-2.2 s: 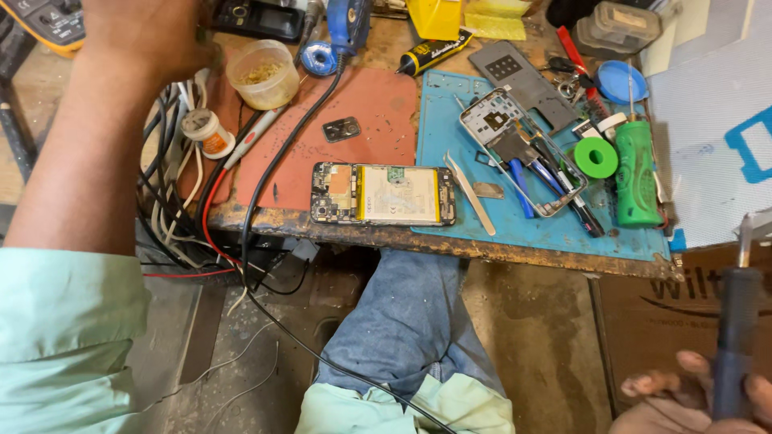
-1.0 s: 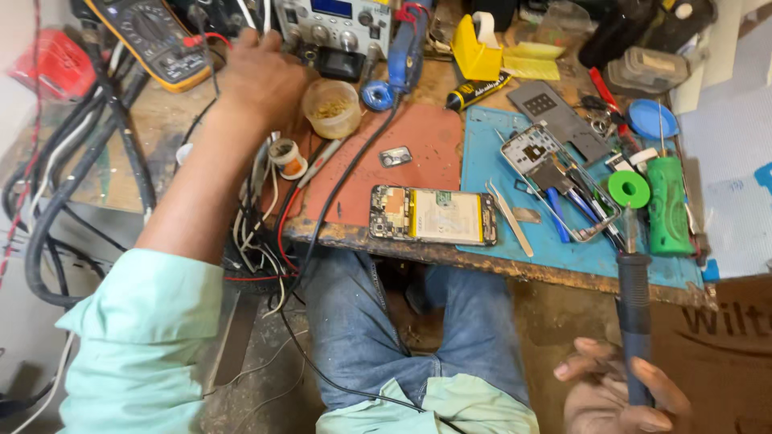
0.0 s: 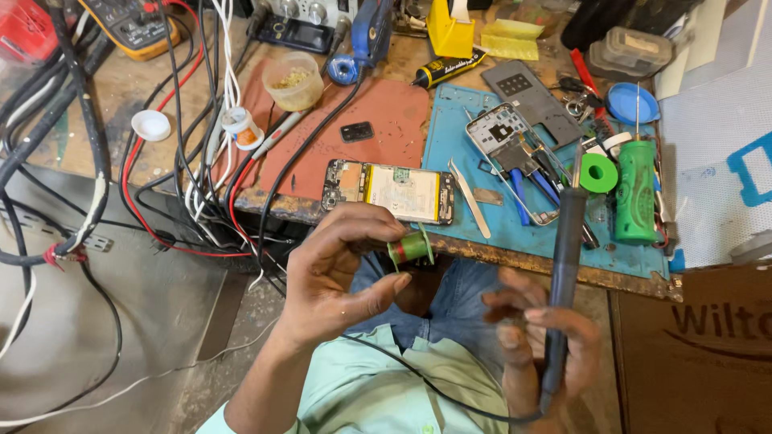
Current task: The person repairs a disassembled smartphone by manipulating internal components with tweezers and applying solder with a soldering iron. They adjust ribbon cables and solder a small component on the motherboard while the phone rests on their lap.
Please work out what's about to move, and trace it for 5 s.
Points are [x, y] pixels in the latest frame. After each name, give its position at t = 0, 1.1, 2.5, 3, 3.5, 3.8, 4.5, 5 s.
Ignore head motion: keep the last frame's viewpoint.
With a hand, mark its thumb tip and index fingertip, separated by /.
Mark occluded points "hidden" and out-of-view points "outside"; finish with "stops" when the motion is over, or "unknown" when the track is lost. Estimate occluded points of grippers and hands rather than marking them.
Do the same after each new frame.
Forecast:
dark blue soldering iron: [563, 275] [472, 224] [448, 196] [464, 180] [471, 212] [453, 205] [447, 206] [446, 220]
small green wire spool: [410, 248] [374, 293] hidden hidden hidden hidden hidden hidden
left hand: [403, 283]/[395, 232] [410, 302]/[409, 285] [385, 253]/[377, 242] [378, 230]/[366, 225] [374, 235]/[368, 230] [378, 240]/[371, 237] [376, 236]/[369, 232] [376, 232]/[366, 226]
right hand: [509, 331]/[538, 309] [427, 283]/[462, 277] [419, 248]/[447, 235] [456, 225]/[480, 203] [459, 229]/[484, 197] [443, 222]/[465, 191] [433, 220]/[470, 177] [430, 232]/[456, 192]

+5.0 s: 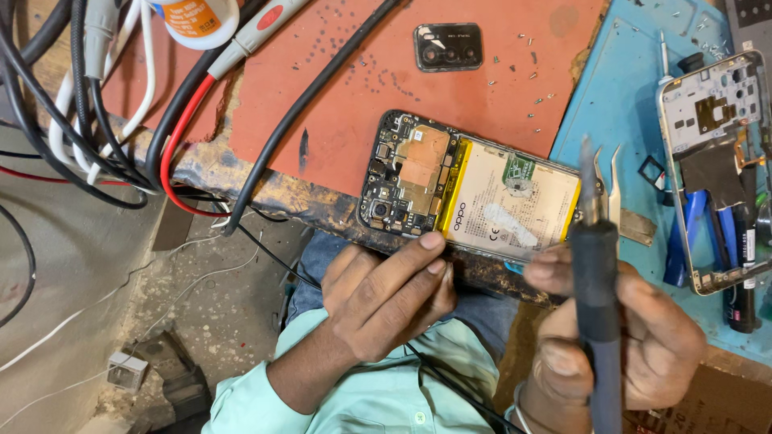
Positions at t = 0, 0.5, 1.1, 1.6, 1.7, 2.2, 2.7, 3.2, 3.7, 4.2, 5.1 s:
dark blue soldering iron: [600, 332] [581, 363] [592, 367] [577, 374] [580, 374] [598, 376] [572, 369] [569, 368] [572, 369] [561, 367] [555, 367]
left hand: [443, 259]/[434, 260] [441, 258]/[426, 259] [440, 264]/[433, 265] [438, 255]/[421, 255] [438, 255]/[421, 255] [437, 256]/[417, 260] stops
right hand: [566, 351]/[628, 267] [543, 326]/[585, 291] [546, 320]/[581, 293] [513, 324]/[554, 298] [514, 320]/[551, 297] [530, 315]/[569, 286] [498, 324]/[527, 281] [504, 323]/[535, 284] [506, 332]/[534, 286] [490, 316]/[529, 281] [484, 310]/[526, 281]

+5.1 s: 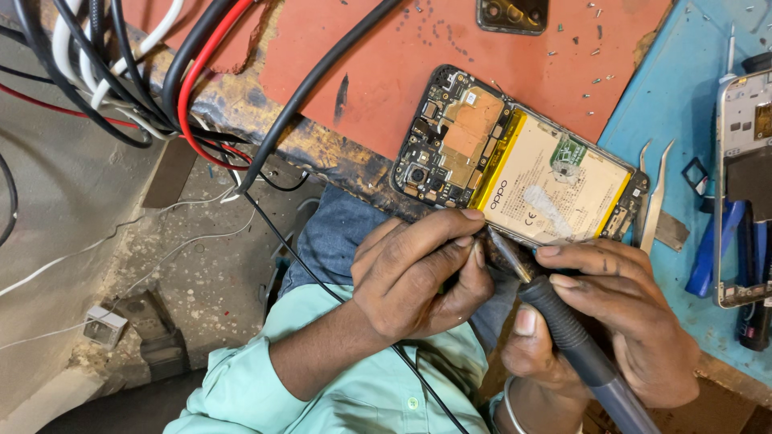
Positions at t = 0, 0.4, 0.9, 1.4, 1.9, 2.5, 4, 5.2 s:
right hand: [522, 306]/[577, 281] [522, 304]/[576, 282] [523, 301]/[577, 279] [522, 302]/[575, 279] [525, 313]/[572, 282] [527, 317]/[574, 286] [525, 317]/[572, 287] [540, 325]/[569, 286]

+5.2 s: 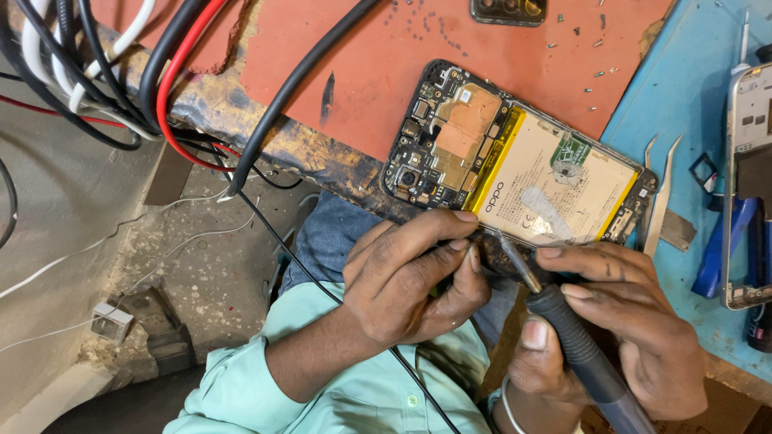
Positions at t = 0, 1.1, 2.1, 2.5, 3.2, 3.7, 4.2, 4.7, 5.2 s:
dark blue soldering iron: [608, 388] [614, 359] [605, 351] [645, 405] [709, 404] [719, 346] [753, 331] outside [576, 406]
small green wire spool: hidden [434, 309] [423, 297] [425, 286] [438, 290] [443, 275] [454, 281] [477, 271] [470, 267]
small flat metal blade: [678, 230] [678, 230] [678, 230] [678, 230] [678, 230] [697, 227] [770, 222] [556, 341] [513, 298]
left hand: [473, 243]/[455, 247] [489, 270]/[456, 270] [472, 276]/[451, 257] [460, 286]/[441, 247] [451, 297]/[442, 272] [470, 291]/[454, 260] [480, 283]/[470, 259] [497, 267]/[464, 239] [493, 266]/[460, 240]
right hand: [541, 328]/[571, 289] [568, 269]/[627, 267] [526, 248]/[625, 261] [585, 284]/[689, 318] [738, 293]/[766, 332] [706, 266]/[763, 291] outside [594, 379]/outside [546, 310]/[597, 351]

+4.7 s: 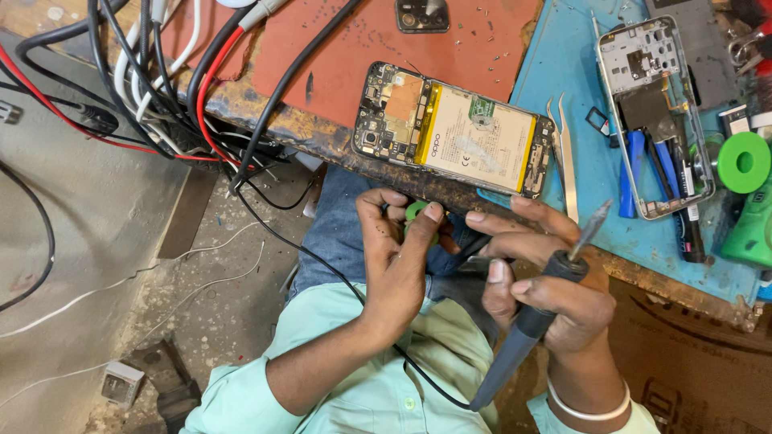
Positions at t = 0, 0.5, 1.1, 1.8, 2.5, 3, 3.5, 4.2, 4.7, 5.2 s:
dark blue soldering iron: [531, 323] [494, 284] [491, 282] [540, 278] [549, 278] [536, 294] [488, 284] [480, 274] [476, 274] [465, 282]
small green wire spool: [419, 219] [413, 218] [394, 233] [402, 233] stops
small flat metal blade: [475, 247] [446, 232] [443, 231] [501, 204] [490, 203] [504, 227] [452, 207] [446, 196] [441, 196] [439, 199]
left hand: [431, 211]/[406, 198] [429, 213]/[403, 200] [431, 227]/[415, 210] [436, 216]/[432, 216] stops
right hand: [496, 253]/[534, 277] [463, 225]/[493, 232] [456, 229]/[490, 234] [514, 210]/[578, 225] [509, 213]/[576, 220] [493, 229]/[568, 240] [470, 216]/[517, 231] [461, 210]/[509, 225] [452, 208]/[500, 223] [444, 215]/[479, 232]

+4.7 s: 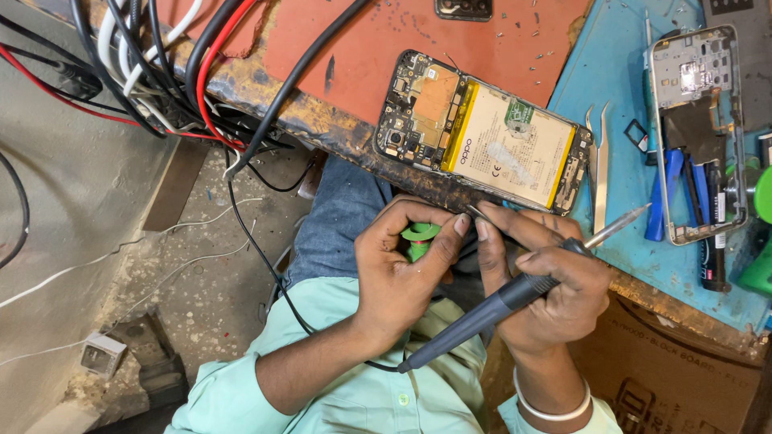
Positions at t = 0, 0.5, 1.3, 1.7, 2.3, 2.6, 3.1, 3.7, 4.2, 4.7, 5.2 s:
dark blue soldering iron: [504, 301] [491, 310] [619, 276] [562, 382] [570, 388] [573, 383] [590, 334] [598, 263] [548, 229] [540, 225] [525, 235]
small green wire spool: [420, 240] [422, 242] [419, 252] [434, 282] [430, 282] [425, 289] [427, 277] [417, 265] [417, 267] [419, 263] [416, 259]
small flat metal blade: [475, 213] [475, 218] [638, 204] [643, 206] [643, 206] [643, 206] hidden hidden hidden hidden hidden
left hand: [461, 227]/[453, 228] [462, 228]/[455, 229] [462, 248]/[457, 245] [479, 304]/[471, 294] [474, 321]/[466, 289] [482, 323]/[483, 286] [456, 231]/[451, 224] [451, 214]/[436, 215] [449, 216]/[434, 214] [440, 210]/[426, 215] [437, 204]/[422, 208]
right hand: [482, 224]/[538, 250] [472, 230]/[514, 258] [646, 226]/[670, 256] [506, 309]/[589, 331] [518, 307]/[603, 340] [522, 293]/[613, 328] [556, 261]/[634, 257] [538, 207]/[557, 182] [470, 187]/[508, 163] [462, 185]/[501, 158] [459, 181]/[495, 160]

